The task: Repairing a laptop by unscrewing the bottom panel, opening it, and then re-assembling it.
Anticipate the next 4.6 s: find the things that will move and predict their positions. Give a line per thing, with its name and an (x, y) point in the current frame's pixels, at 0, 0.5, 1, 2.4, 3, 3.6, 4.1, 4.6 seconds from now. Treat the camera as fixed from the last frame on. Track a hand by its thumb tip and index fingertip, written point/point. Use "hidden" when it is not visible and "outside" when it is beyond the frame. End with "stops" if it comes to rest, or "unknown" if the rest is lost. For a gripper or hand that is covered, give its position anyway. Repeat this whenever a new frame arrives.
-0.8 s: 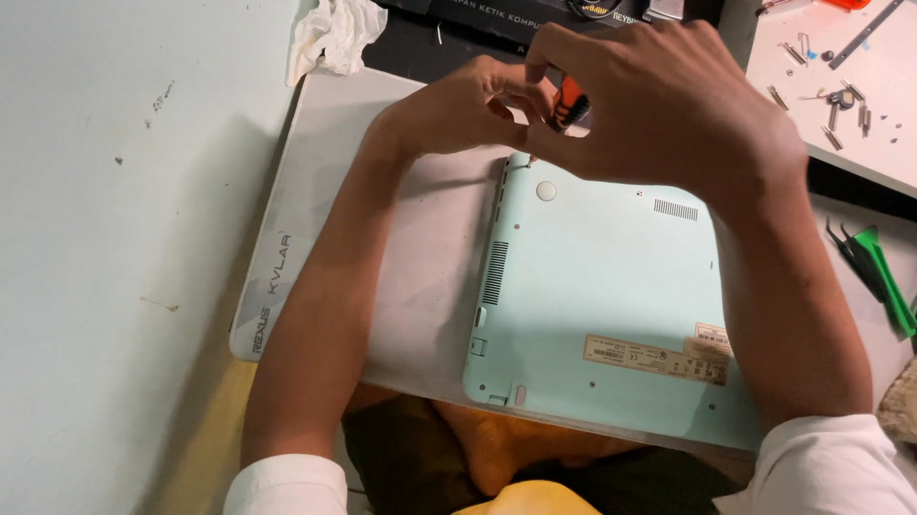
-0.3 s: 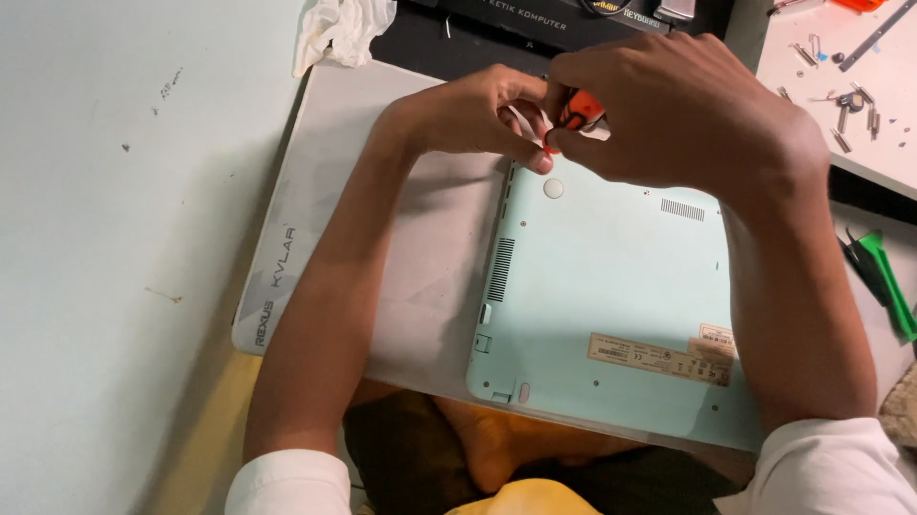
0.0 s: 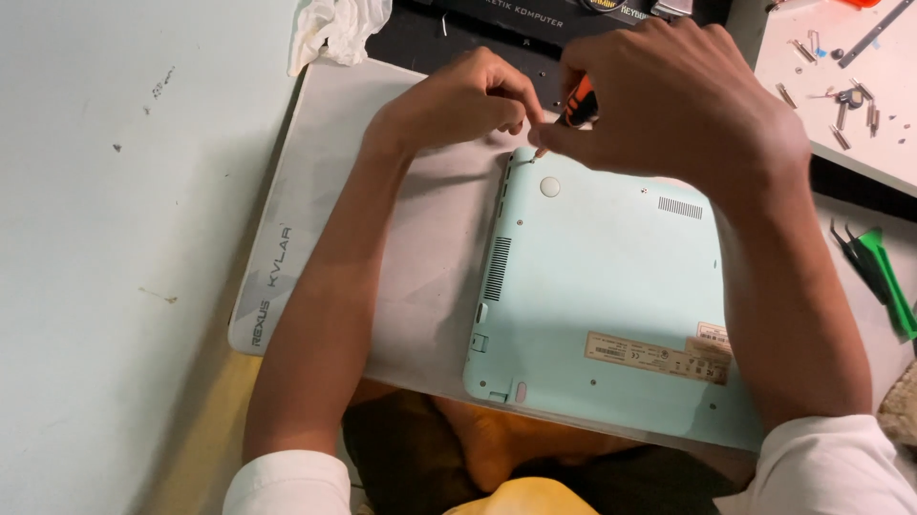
mint green laptop: (642, 295) (642, 295) (642, 295) (642, 295) (642, 295) (624, 340) (610, 413) (666, 358)
orange and black screwdriver: (576, 103) (562, 119) (565, 121) (558, 132) (888, 101) (800, 410) (682, 190) (709, 168)
left hand: (507, 118)/(536, 145) (500, 134)/(510, 163) (499, 135)/(513, 164) (498, 134)/(510, 165) (524, 133)/(517, 162) (538, 227)/(505, 215) outside/(559, 454) outside/(714, 481)
right hand: (548, 127)/(589, 102) (555, 133)/(593, 135) (566, 132)/(583, 134) (561, 136)/(591, 150) (820, 126)/(841, 98) (789, 396)/(813, 382) (679, 194)/(670, 189) (687, 154)/(698, 164)

